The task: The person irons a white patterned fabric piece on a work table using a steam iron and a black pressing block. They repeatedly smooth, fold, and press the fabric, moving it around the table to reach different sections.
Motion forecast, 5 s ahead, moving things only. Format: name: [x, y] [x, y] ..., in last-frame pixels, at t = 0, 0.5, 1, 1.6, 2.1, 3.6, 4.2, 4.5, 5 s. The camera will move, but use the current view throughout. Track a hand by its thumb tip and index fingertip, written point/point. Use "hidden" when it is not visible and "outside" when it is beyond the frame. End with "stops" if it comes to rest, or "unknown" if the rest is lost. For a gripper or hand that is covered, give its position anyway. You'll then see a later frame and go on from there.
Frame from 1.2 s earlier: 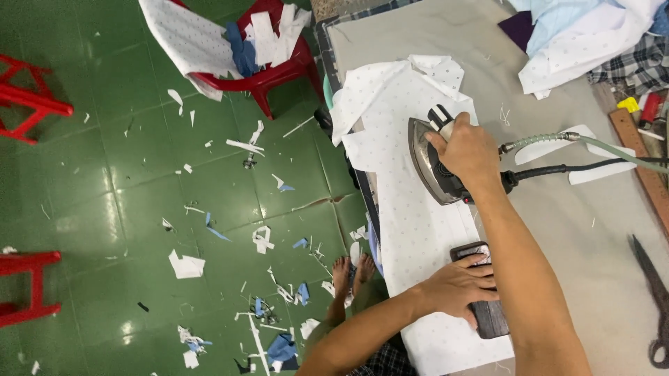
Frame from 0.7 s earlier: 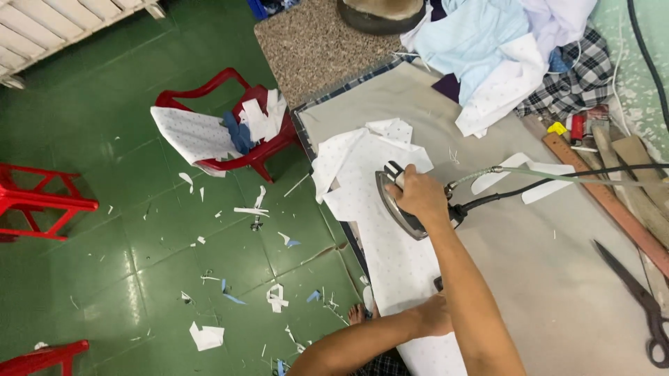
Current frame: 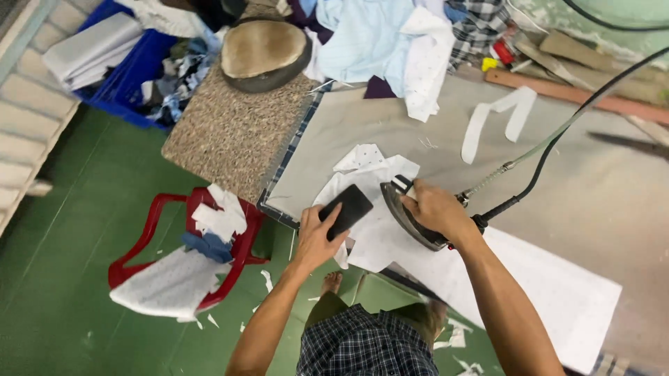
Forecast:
steam iron: [420, 214] [404, 227] [403, 218] [407, 221] [538, 269] [509, 258] stops
black pressing block: [344, 211] [340, 186] [339, 187] [341, 187] [418, 223] [402, 214] stops
left hand: [346, 233]/[341, 206] [348, 202]/[346, 177] [349, 201]/[344, 177] [353, 202]/[347, 177] [420, 240]/[442, 213] [398, 235]/[417, 201] stops
right hand: [402, 199]/[417, 192] [400, 200]/[419, 212] [402, 192]/[420, 206] [397, 195]/[414, 205] [514, 261]/[531, 256] [489, 255]/[494, 239] stops

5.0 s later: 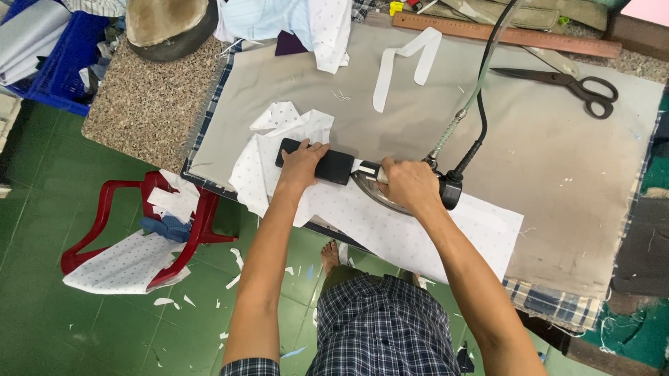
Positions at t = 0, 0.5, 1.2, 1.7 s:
steam iron: [401, 185] [401, 184] [418, 193] [510, 218]
black pressing block: [316, 161] [315, 161] [328, 165] [395, 182]
left hand: [313, 183]/[329, 147] [313, 183]/[329, 147] [325, 185]/[340, 151] [389, 200]/[407, 167]
right hand: [383, 188]/[390, 173] [382, 187]/[391, 173] [390, 189]/[406, 181] [479, 213]/[495, 206]

